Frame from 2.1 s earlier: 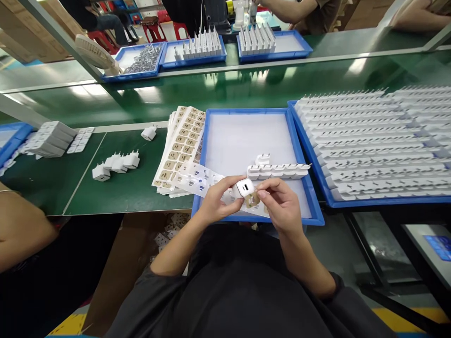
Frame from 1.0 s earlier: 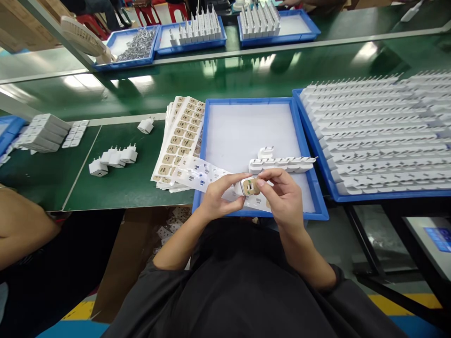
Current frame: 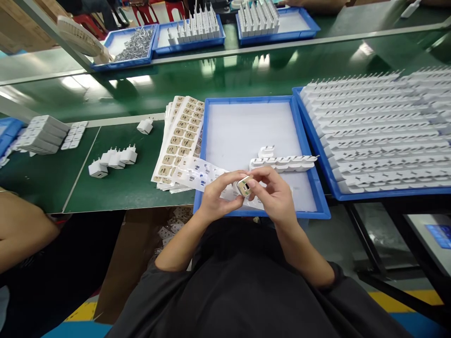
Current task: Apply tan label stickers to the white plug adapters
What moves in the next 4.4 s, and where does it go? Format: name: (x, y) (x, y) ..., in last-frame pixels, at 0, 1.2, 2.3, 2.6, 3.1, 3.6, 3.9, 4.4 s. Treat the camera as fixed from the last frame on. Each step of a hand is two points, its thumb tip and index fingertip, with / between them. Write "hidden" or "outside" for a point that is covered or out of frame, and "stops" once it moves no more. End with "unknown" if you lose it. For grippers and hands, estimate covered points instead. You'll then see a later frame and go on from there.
white plug adapter: (244, 187) (242, 185) (138, 162) (144, 144) (135, 143) (138, 148) stops
glossy sticker backing strip: (211, 179) (211, 179) (211, 179) (211, 179) (211, 179) (240, 192) (238, 187) (237, 201)
left hand: (241, 193)/(244, 175) (244, 195)/(238, 180) (149, 162)/(140, 151) (151, 146)/(146, 139) (143, 142)/(131, 137) (260, 197)/(261, 190) (263, 201)/(271, 179) (260, 195)/(264, 184)
right hand: (247, 183)/(247, 174) (245, 193)/(243, 177) (193, 231)/(185, 232) (197, 231)/(190, 234) (220, 234)/(211, 232) (282, 192)/(282, 184) (279, 193)/(280, 191) (273, 196)/(269, 190)

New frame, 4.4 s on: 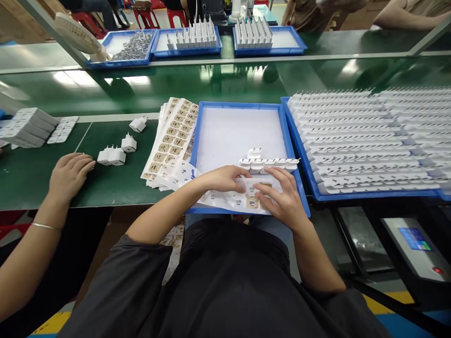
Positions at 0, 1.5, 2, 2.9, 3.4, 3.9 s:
white plug adapter: (245, 164) (246, 164) (233, 173) (234, 185) stops
tan label sticker: (253, 202) (250, 201) (248, 198) (241, 186) (237, 186) (236, 186)
glossy sticker backing strip: (222, 195) (219, 187) stops
left hand: (246, 192)/(251, 183) (243, 170)/(249, 151) (235, 186)/(228, 167) (238, 192)/(234, 178) stops
right hand: (258, 194)/(254, 188) (255, 195)/(255, 196) (255, 194)/(256, 193) (247, 180)/(249, 180) (244, 179)/(245, 180) (243, 179)/(245, 180)

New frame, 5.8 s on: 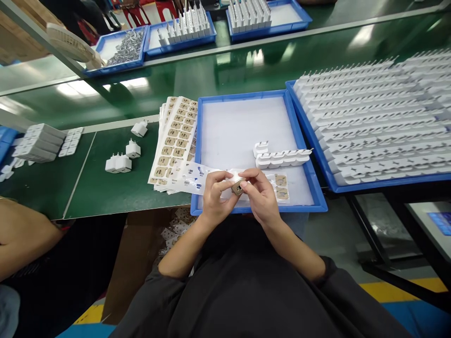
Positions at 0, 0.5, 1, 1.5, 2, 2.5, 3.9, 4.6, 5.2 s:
white plug adapter: (237, 182) (234, 184) (230, 182) (136, 168) (129, 169) (130, 174) stops
tan label sticker: (280, 181) (280, 181) (280, 181) (280, 181) (280, 181) (280, 181) (280, 181) (269, 185) (280, 179)
glossy sticker backing strip: (225, 187) (225, 187) (225, 187) (225, 187) (225, 187) (239, 186) (228, 194) (229, 196) (231, 192)
left hand: (240, 189)/(234, 184) (239, 189)/(231, 185) (239, 185)/(227, 175) (159, 165)/(146, 157) (141, 171)/(126, 174) (221, 169)/(221, 166) (263, 182)/(268, 169) (265, 190)/(271, 171) (257, 178)/(263, 163)
right hand: (242, 182)/(240, 176) (243, 185)/(239, 177) (244, 195)/(241, 196) (191, 235)/(181, 236) (199, 241)/(190, 241) (284, 179)/(279, 173) (273, 187)/(272, 188) (268, 187)/(272, 187) (284, 182)/(286, 175)

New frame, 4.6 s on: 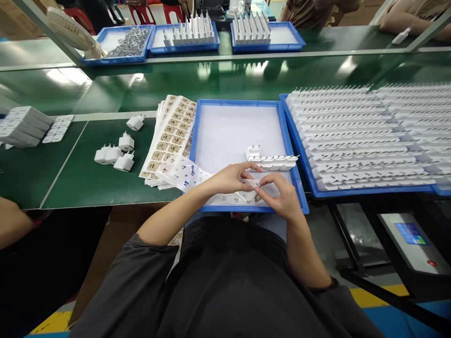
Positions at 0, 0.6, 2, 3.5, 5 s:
white plug adapter: (253, 151) (253, 151) (251, 145) (239, 182) (236, 179)
tan label sticker: (258, 185) (268, 180) (261, 183) (243, 181) (237, 179)
left hand: (254, 190)/(261, 173) (248, 178)/(254, 165) (247, 153)/(250, 143) (235, 188)/(244, 171) (235, 189)/(237, 171)
right hand: (257, 188)/(261, 187) (272, 184)/(274, 177) (268, 183)/(264, 180) (250, 176)/(247, 176) (243, 180)/(237, 171)

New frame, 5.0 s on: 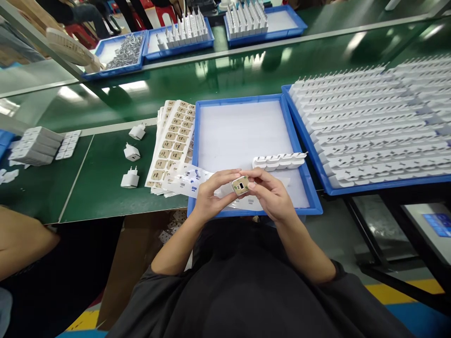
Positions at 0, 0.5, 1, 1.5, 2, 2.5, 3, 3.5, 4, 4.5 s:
white plug adapter: (132, 152) (132, 152) (132, 152) (132, 152) (132, 152) (132, 152) (132, 152) (132, 152) (125, 143) hidden
white plug adapter: (130, 179) (130, 179) (130, 179) (130, 179) (130, 179) (130, 179) (133, 177) (78, 174) stops
white plug adapter: (240, 185) (243, 182) (242, 185) (243, 185) (224, 168) (107, 183) (116, 183) (69, 176) (66, 181) (66, 181)
tan label sticker: (240, 186) (245, 185) (242, 188) (244, 188) (227, 219) hidden hidden hidden hidden hidden
left hand: (240, 194)/(241, 176) (242, 190)/(245, 179) (243, 191)/(243, 180) (243, 193)/(243, 178) (231, 178)/(223, 164) (125, 179)/(104, 178) (131, 184)/(115, 171) (89, 169)/(66, 167) (136, 142)/(122, 136) (143, 135)/(130, 129)
right hand: (247, 185)/(241, 175) (239, 185)/(243, 179) (247, 179)/(243, 179) (249, 181)/(245, 177) (230, 214)/(227, 216) (189, 248)/(180, 248) (195, 241)/(188, 245) stops

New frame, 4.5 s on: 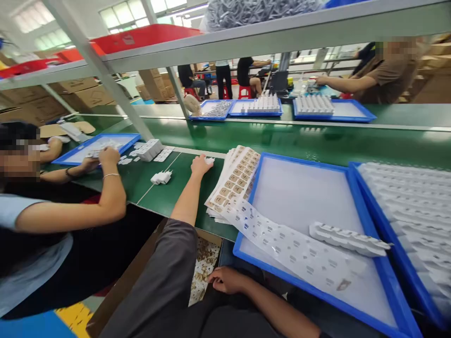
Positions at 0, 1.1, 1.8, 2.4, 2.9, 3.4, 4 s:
tan label sticker: (343, 285) (343, 285) (348, 288) (374, 297) (329, 274) (330, 272) (328, 267)
glossy sticker backing strip: (290, 247) (299, 254) (298, 267) (270, 278) hidden hidden hidden
white plug adapter: (209, 161) (179, 182) stops
left hand: (211, 165)/(203, 157) (331, 264)/(340, 247) (349, 284)/(350, 257) (281, 274)/(284, 250) unknown
right hand: (216, 289)/(205, 289) (367, 294)/(360, 279) (354, 290)/(352, 285) (398, 306)/(398, 307) (345, 276)/(341, 276) (344, 275)/(341, 274) (341, 269)/(336, 267)

